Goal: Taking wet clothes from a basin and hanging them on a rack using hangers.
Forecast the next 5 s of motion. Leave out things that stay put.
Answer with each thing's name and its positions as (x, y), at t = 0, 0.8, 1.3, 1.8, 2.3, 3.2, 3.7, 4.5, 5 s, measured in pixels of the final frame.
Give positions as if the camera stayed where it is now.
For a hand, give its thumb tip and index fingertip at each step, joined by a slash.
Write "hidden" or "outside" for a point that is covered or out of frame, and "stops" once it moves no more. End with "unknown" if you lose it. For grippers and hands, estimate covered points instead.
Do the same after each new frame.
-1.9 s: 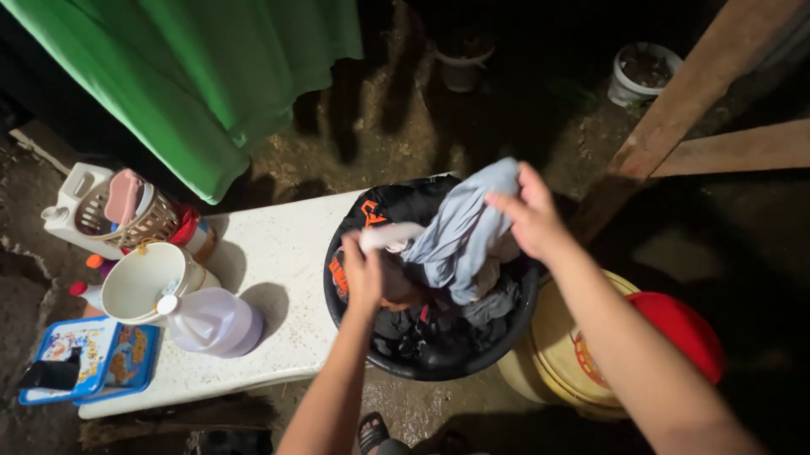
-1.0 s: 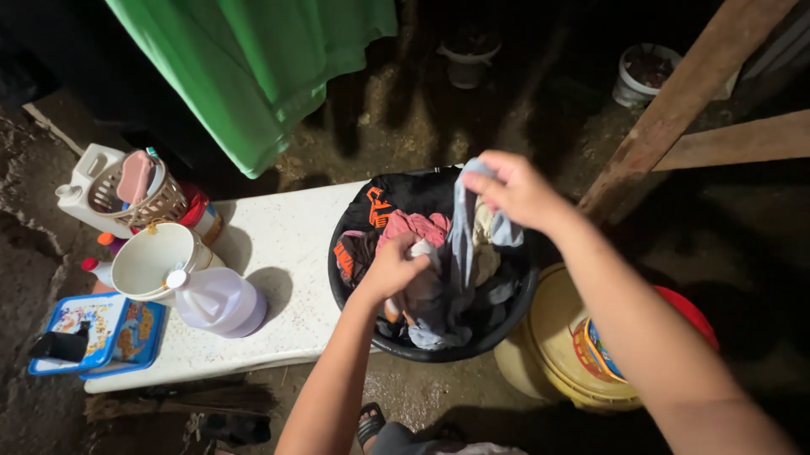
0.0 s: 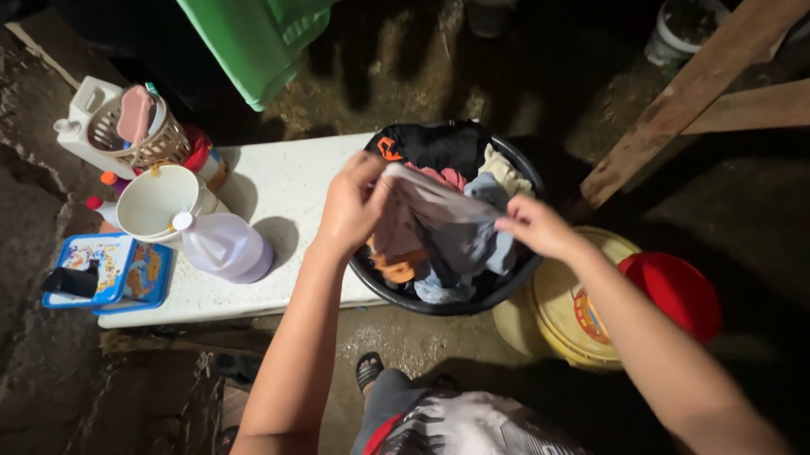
light blue and pale pink shirt: (443, 234) (453, 272) (443, 278) (445, 275) (474, 171) (445, 265) (455, 254) (477, 211) (446, 212)
left hand: (392, 182)/(389, 174) (431, 267)/(425, 263) (447, 295)/(445, 295) (454, 292)/(450, 293) (454, 103)/(457, 123) (438, 306)/(434, 306) (394, 226)/(401, 240) (420, 212)/(412, 203) (368, 148)/(373, 145)
right hand: (498, 228)/(509, 224) (472, 259)/(474, 261) (460, 290)/(461, 289) (461, 294)/(460, 294) (521, 122)/(521, 111) (459, 301)/(463, 298) (513, 242)/(515, 237) (532, 157)/(523, 152) (545, 201)/(552, 203)

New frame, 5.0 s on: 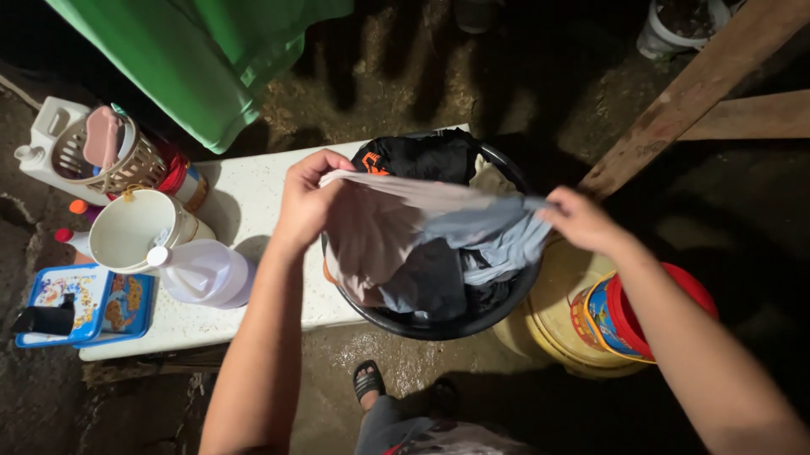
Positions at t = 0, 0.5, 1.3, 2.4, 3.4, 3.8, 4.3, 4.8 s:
light blue and pale pink shirt: (433, 236) (460, 207) (460, 232) (447, 228) (467, 153) (446, 167) (394, 194) (440, 190)
left hand: (345, 178)/(350, 175) (337, 187)/(318, 187) (508, 204)/(486, 145) (391, 220)/(366, 218) outside outside (291, 86)/(246, 75) (480, 263)/(427, 200)
right hand: (536, 216)/(544, 217) (593, 117)/(601, 101) (471, 139)/(475, 111) (519, 133)/(551, 115) (540, 67)/(554, 7) (443, 240)/(441, 230) (468, 233)/(469, 209) (426, 196)/(432, 160)

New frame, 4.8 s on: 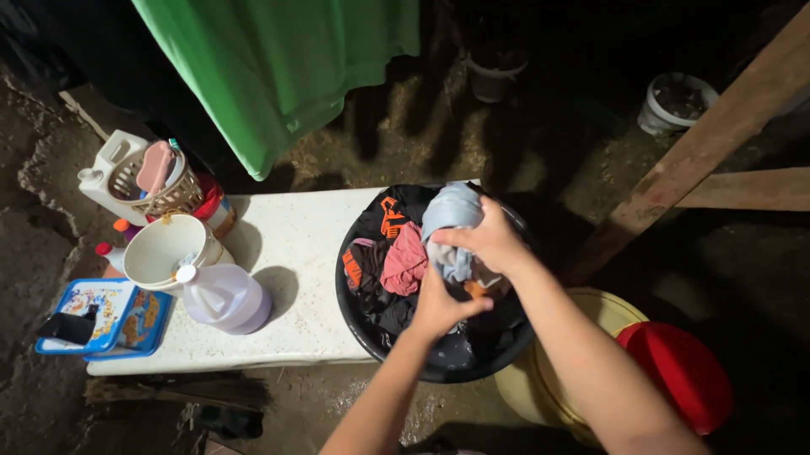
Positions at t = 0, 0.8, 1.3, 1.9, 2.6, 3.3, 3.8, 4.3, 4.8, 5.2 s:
light blue and pale pink shirt: (453, 234) (464, 253) (445, 265) (493, 249) (465, 268) (468, 283) (520, 291) (479, 365) (564, 439) outside
left hand: (487, 306)/(440, 243) (439, 253)/(443, 239) (417, 233)/(443, 229) (492, 263)/(493, 226) (492, 315)/(512, 304) (484, 318)/(494, 305) (474, 289)/(466, 270) (456, 348)/(477, 336) (510, 368)/(545, 372) outside
right hand: (441, 237)/(448, 206) (521, 231)/(493, 227) (443, 281)/(457, 257) (523, 223)/(486, 203) (427, 248)/(434, 248) (444, 244)/(445, 250) (549, 245)/(532, 249) (650, 423)/(638, 379) outside outside

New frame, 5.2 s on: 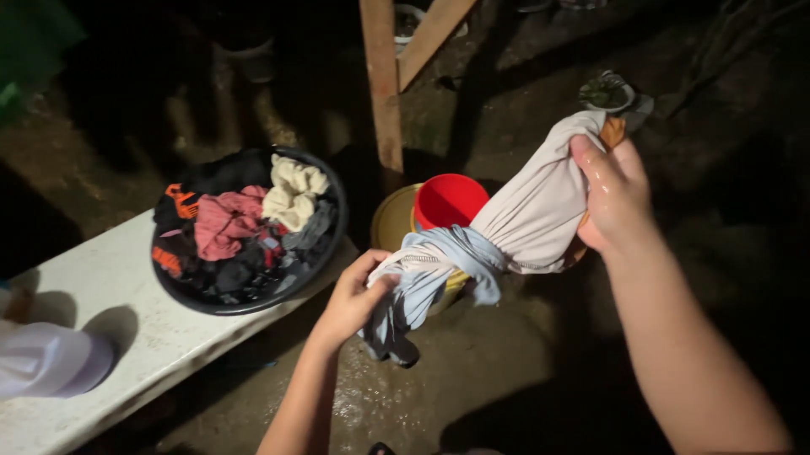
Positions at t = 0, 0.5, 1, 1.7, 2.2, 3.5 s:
light blue and pale pink shirt: (487, 240) (624, 250) (599, 230) (531, 215) (457, 323) (608, 284)
left hand: (394, 276)/(396, 264) (484, 297)/(487, 280) (324, 213)/(357, 193) (491, 103)/(534, 87) (250, 197)/(271, 184) (545, 246)/(562, 217)
right hand: (585, 139)/(585, 123) (758, 62)/(749, 44) (793, 83)/outside (518, 309)/(505, 281) (524, 316)/(498, 291) (663, 230)/(639, 231)

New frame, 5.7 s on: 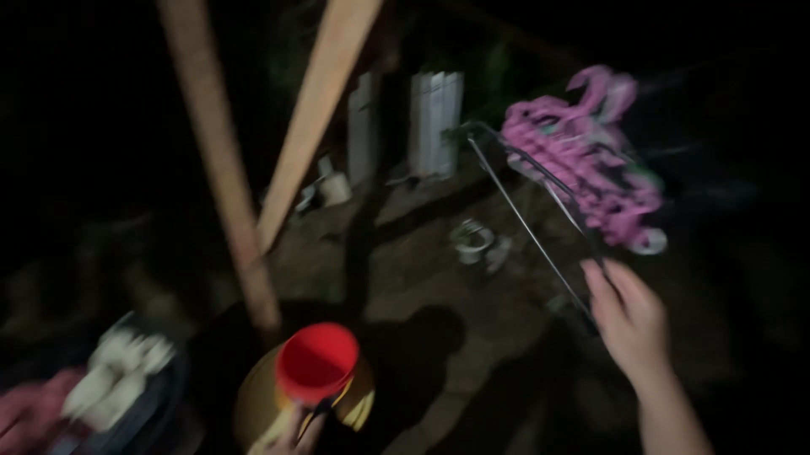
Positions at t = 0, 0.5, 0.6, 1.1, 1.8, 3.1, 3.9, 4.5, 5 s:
light blue and pale pink shirt: (316, 417) outside outside outside outside outside outside outside outside
black clothes hanger: (538, 209) (393, 427) (379, 443) outside outside outside outside outside outside
left hand: (293, 443)/(316, 421) outside/(232, 409) outside/(212, 408) outside outside outside outside outside outside
right hand: (588, 276)/(580, 274) (484, 436)/(476, 419) (465, 445)/(456, 428) outside outside outside (131, 419)/(126, 411) (126, 355)/(120, 348) (65, 353)/(65, 353)

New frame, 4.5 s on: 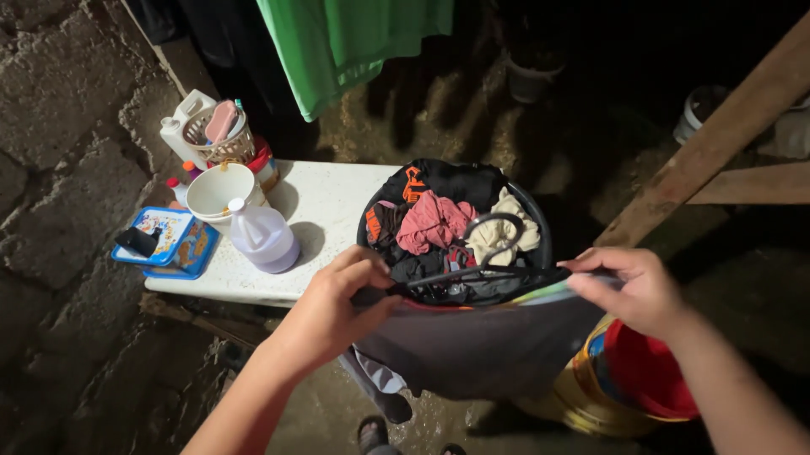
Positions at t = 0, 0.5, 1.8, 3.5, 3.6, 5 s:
light blue and pale pink shirt: (475, 348) (437, 309) (485, 37) outside outside (361, 76)
black clothes hanger: (478, 272) (458, 225) outside hidden hidden hidden
left hand: (392, 302)/(384, 286) (368, 242)/(364, 224) outside unknown
right hand: (576, 284)/(572, 271) (546, 255)/(538, 248) outside outside (446, 4)/outside (471, 204)/(466, 205)

